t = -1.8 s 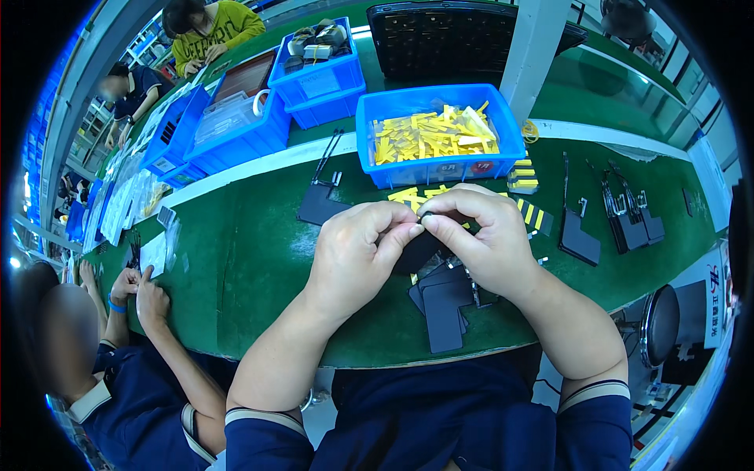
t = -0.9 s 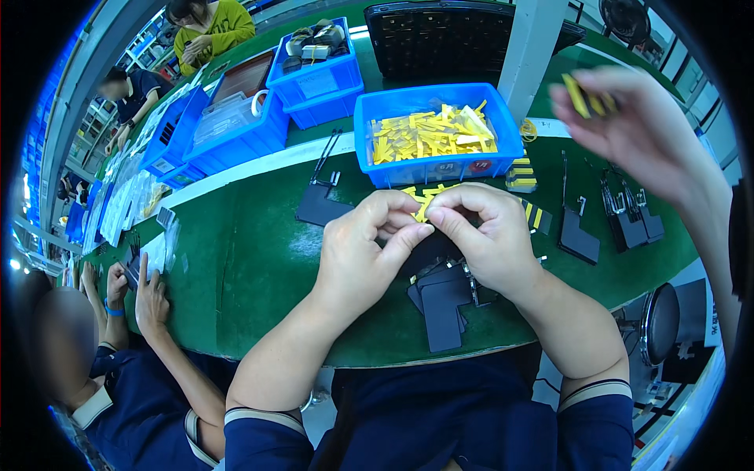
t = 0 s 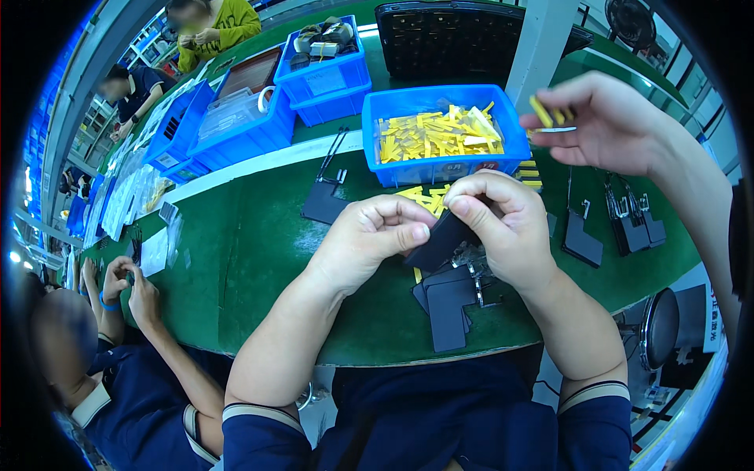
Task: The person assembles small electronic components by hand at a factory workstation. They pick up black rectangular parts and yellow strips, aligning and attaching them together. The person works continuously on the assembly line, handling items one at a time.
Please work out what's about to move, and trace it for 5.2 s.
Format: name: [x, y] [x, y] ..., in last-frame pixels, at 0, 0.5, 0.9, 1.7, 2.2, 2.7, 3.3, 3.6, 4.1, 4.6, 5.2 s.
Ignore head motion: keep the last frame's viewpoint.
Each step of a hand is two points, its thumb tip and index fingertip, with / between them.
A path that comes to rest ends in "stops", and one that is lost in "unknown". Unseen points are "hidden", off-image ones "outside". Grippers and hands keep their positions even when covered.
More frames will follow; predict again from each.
black L-shaped component with cable: [438, 240] [447, 222] [456, 217] [428, 192] [265, 185] [257, 192] [257, 192] [257, 192] hidden hidden hidden
black L-shaped component with cable: [323, 204] [323, 204] [323, 204] [323, 204] [323, 204] [333, 207] [372, 209] [422, 241] [426, 243] [437, 251] [445, 254]
left hand: [429, 228]/[429, 222] [421, 233]/[418, 206] [425, 225]/[432, 204] [393, 205]/[390, 165] [246, 195]/[240, 185] [363, 213]/[311, 188] [372, 186]/[366, 175] [428, 230]/[417, 213] [423, 225]/[414, 210] [419, 241]/[420, 220] [426, 243]/[423, 224]
right hand: [454, 204]/[451, 203] [459, 184]/[453, 186] [467, 182]/[462, 181] [461, 172]/[456, 155] [459, 185]/[452, 169] [452, 199]/[446, 180] [455, 204]/[452, 187] [454, 212]/[452, 202] [445, 229]/[449, 215] [444, 224]/[443, 218] [456, 229]/[461, 224]

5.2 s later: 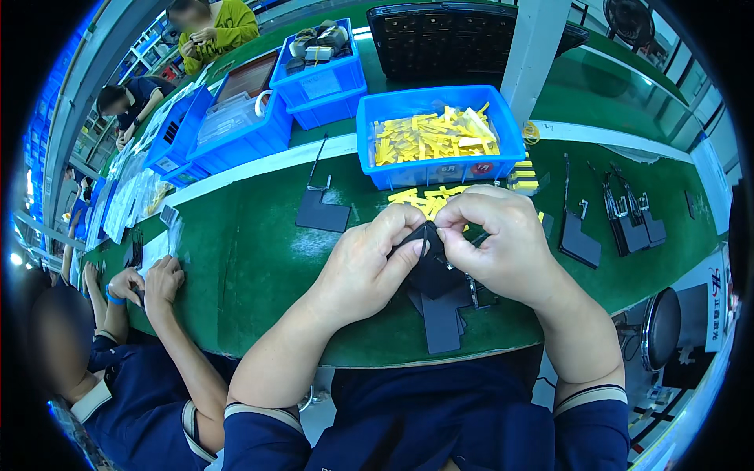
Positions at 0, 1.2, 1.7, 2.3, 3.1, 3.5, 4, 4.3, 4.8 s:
black L-shaped component with cable: [429, 259] [416, 256] [413, 244] [417, 231] [429, 238] stops
left hand: [418, 247]/[415, 227] [418, 236]/[419, 224] [413, 233]/[410, 212] [410, 228]/[403, 215] [409, 231]/[408, 215] [413, 229]/[416, 218] [407, 228]/[403, 217] [405, 228]/[405, 223] [407, 229]/[399, 234]
right hand: [448, 232]/[452, 227] [430, 240]/[440, 232] [426, 234]/[431, 215] [426, 218]/[422, 209] [426, 212]/[420, 208] [427, 213]/[424, 210] [423, 213]/[421, 208] stops

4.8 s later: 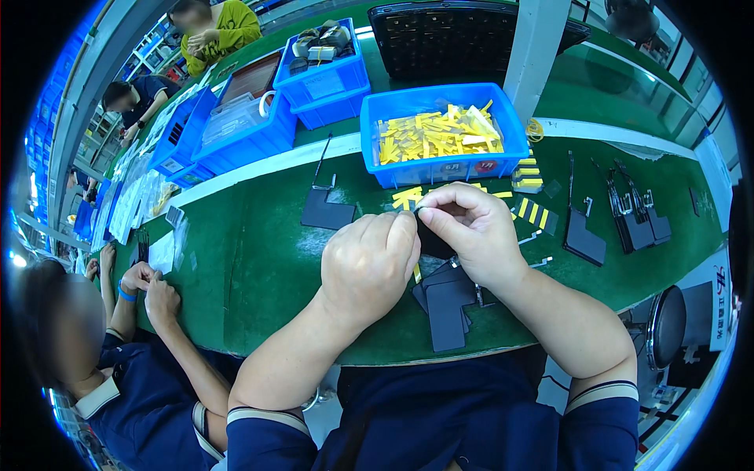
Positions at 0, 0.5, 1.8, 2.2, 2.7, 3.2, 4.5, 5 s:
left hand: [412, 227]/[404, 232] [410, 222]/[407, 212] [412, 232]/[407, 220] [403, 228]/[403, 220] [403, 221]/[402, 213] [399, 212]/[397, 203] [410, 231]/[401, 228] [408, 228]/[400, 225]
right hand: [424, 215]/[422, 210] [431, 208]/[425, 202] [434, 218]/[432, 210] [438, 217]/[438, 209] [436, 219]/[431, 201] [446, 213]/[441, 202] [440, 217]/[441, 211] [438, 224]/[440, 217]

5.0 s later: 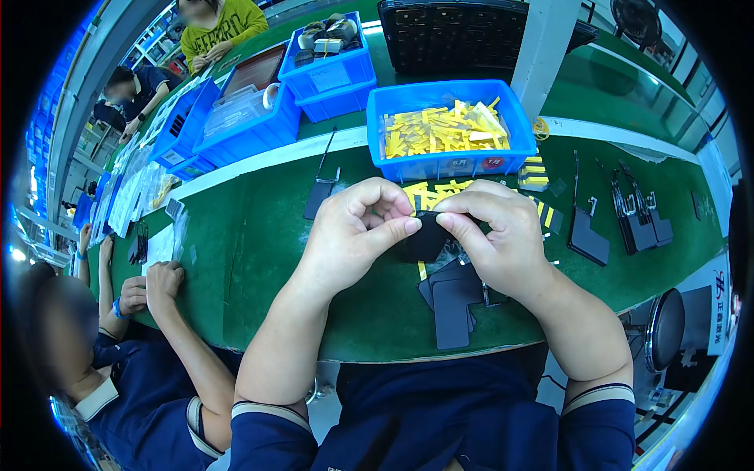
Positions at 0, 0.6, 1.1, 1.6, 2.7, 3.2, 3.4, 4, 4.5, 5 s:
black L-shaped component with cable: [426, 238] [426, 242] [430, 243] [449, 227] [456, 237] [454, 223] [456, 214] [266, 177] [261, 183] [256, 191]
left hand: [415, 224]/[408, 220] [417, 224]/[413, 217] [426, 225]/[420, 219] [423, 235]/[419, 229] [436, 242]/[434, 244] [427, 223]/[430, 205] [428, 236]/[425, 197] [251, 190]/[243, 181] [319, 192]/[273, 179] [323, 176]/[314, 165]
right hand: [446, 219]/[448, 213] [445, 218]/[445, 209] [444, 218]/[444, 211] [460, 195]/[457, 189] [461, 201]/[457, 198] [464, 188]/[459, 185] [466, 183]/[461, 176] [457, 189]/[452, 171] [449, 202]/[447, 189] [452, 207]/[450, 189]

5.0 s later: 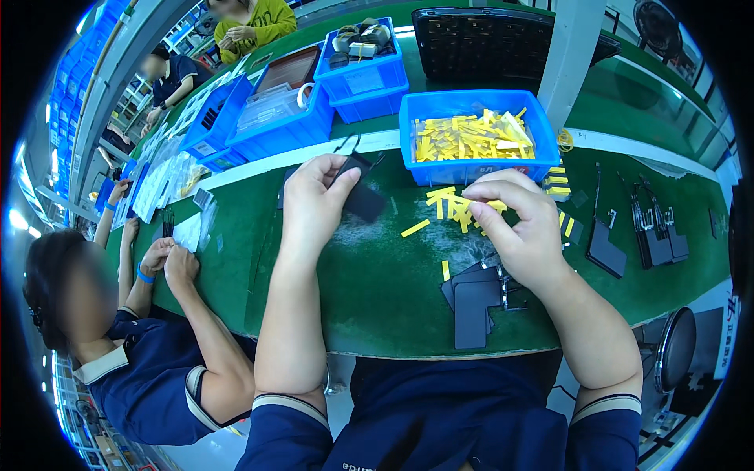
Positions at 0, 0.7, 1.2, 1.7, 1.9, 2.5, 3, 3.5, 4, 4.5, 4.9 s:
black L-shaped component with cable: [357, 193] [453, 251] [444, 248] [447, 248] [446, 250] [448, 237] [450, 242] [453, 262] [449, 230] [455, 228] [464, 235]
left hand: [355, 175]/[346, 164] [468, 232]/[457, 215] [460, 232]/[453, 214] [457, 237]/[451, 218] [457, 237]/[451, 217] [451, 214]/[452, 206] [458, 220]/[456, 212] [462, 241]/[462, 229] [451, 226]/[452, 177] [451, 226]/[442, 214] [455, 227]/[447, 213]
right hand: [477, 211]/[475, 194] [484, 215]/[484, 203] [479, 217]/[474, 212] [474, 221]/[472, 214] [480, 225]/[478, 217] [470, 224]/[470, 207] [468, 232]/[476, 225] [468, 242]/[476, 234] [467, 221]/[465, 206] [463, 211]/[459, 205] [464, 210]/[461, 204]

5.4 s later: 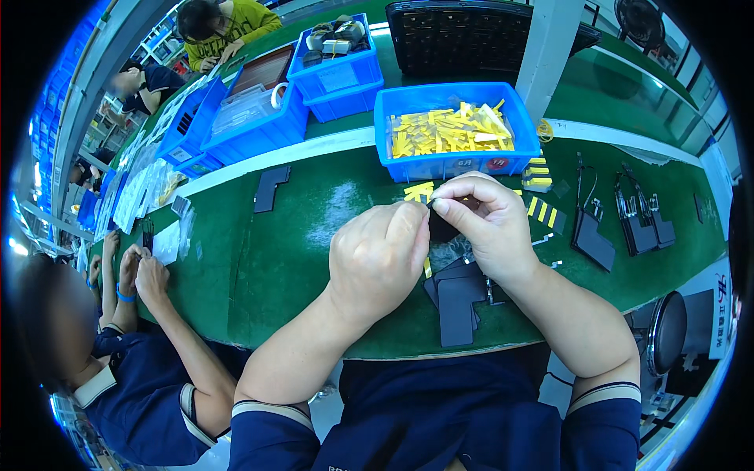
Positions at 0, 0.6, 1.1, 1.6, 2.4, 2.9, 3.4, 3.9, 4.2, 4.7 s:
left hand: [419, 217]/[420, 215] [427, 218]/[422, 208] [429, 222]/[418, 212] [426, 221]/[419, 214] [424, 229]/[417, 220] [421, 229]/[414, 219] [419, 232]/[413, 218] [422, 232]/[418, 214] [418, 225]/[422, 207] [416, 221]/[416, 202]
right hand: [439, 204]/[436, 200] [441, 212]/[437, 203] [440, 218]/[438, 209] [442, 221]/[439, 212] [441, 224]/[439, 212] [439, 225]/[437, 215] [434, 221]/[433, 211] [434, 212]/[433, 203] [436, 207]/[435, 198] [433, 207]/[432, 196]

